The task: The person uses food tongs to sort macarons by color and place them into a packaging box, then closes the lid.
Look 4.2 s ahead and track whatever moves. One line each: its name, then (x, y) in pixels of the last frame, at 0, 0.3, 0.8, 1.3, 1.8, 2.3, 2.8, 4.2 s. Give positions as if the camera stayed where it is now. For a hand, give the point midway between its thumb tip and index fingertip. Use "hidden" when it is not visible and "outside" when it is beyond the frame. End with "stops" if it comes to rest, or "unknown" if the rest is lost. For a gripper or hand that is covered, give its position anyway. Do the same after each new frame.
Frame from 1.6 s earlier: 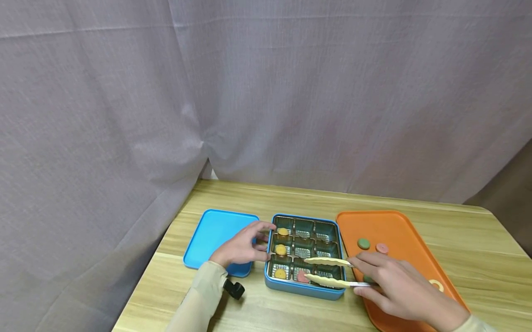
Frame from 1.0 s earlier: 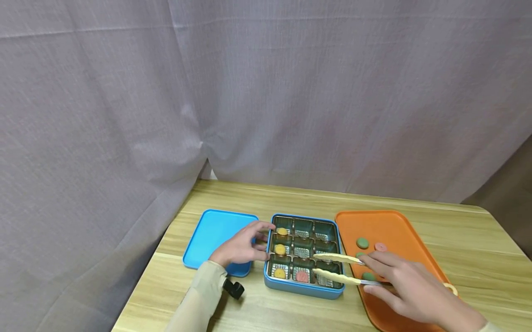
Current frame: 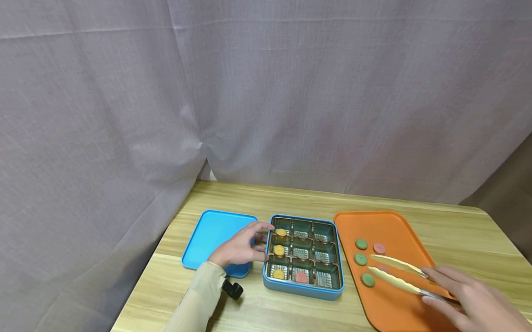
yellow-tipped food tongs: (424, 283) (435, 288) (441, 296) (438, 296) (434, 294) (433, 295) (433, 289) hidden
right hand: (425, 283) (435, 287) (441, 292) (438, 293) (432, 293) (432, 293) (434, 287) unknown

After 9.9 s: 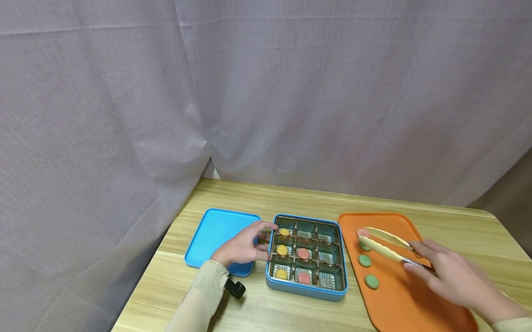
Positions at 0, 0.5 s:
yellow-tipped food tongs: (407, 255) (374, 241)
pink macaron: (363, 233) (331, 225)
right hand: (411, 253) (379, 239)

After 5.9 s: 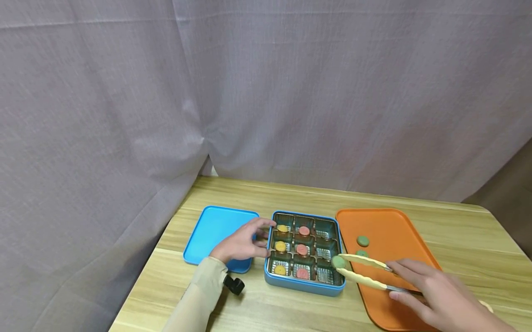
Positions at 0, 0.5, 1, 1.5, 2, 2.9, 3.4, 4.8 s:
yellow-tipped food tongs: (390, 279) (386, 283) (386, 283) (395, 279) (407, 275) (407, 273) (406, 273) (399, 261)
green macaron: (338, 263) (327, 276) stops
green macaron: (362, 255) (362, 255) (362, 255) (362, 255) (362, 255) (362, 255) (362, 255) (352, 243)
right hand: (394, 278) (387, 281) (387, 281) (399, 278) (412, 274) (409, 273) (407, 273) (403, 259)

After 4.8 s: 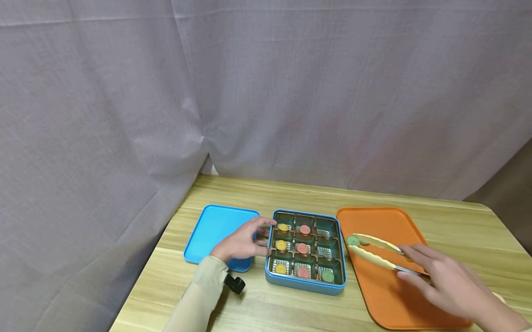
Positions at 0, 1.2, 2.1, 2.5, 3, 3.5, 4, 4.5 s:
yellow-tipped food tongs: (400, 260) (374, 258) (382, 259) (405, 263) (422, 268) (413, 264) (406, 260) (403, 258)
green macaron: (353, 242) (330, 244) (326, 252) stops
right hand: (404, 258) (379, 258) (386, 257) (409, 262) (426, 267) (418, 264) (410, 259) (406, 256)

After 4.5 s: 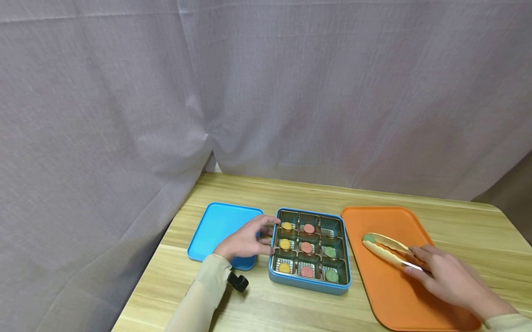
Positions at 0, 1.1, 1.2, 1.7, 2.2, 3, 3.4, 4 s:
yellow-tipped food tongs: (409, 259) (402, 248) (401, 244) (385, 235) (374, 238) (375, 239) (393, 240) (445, 251)
green macaron: (369, 239) (359, 227) (358, 223) (343, 218) (334, 223) (329, 232) stops
right hand: (412, 257) (406, 246) (404, 242) (388, 235) (379, 238) (380, 238) (398, 239) (447, 250)

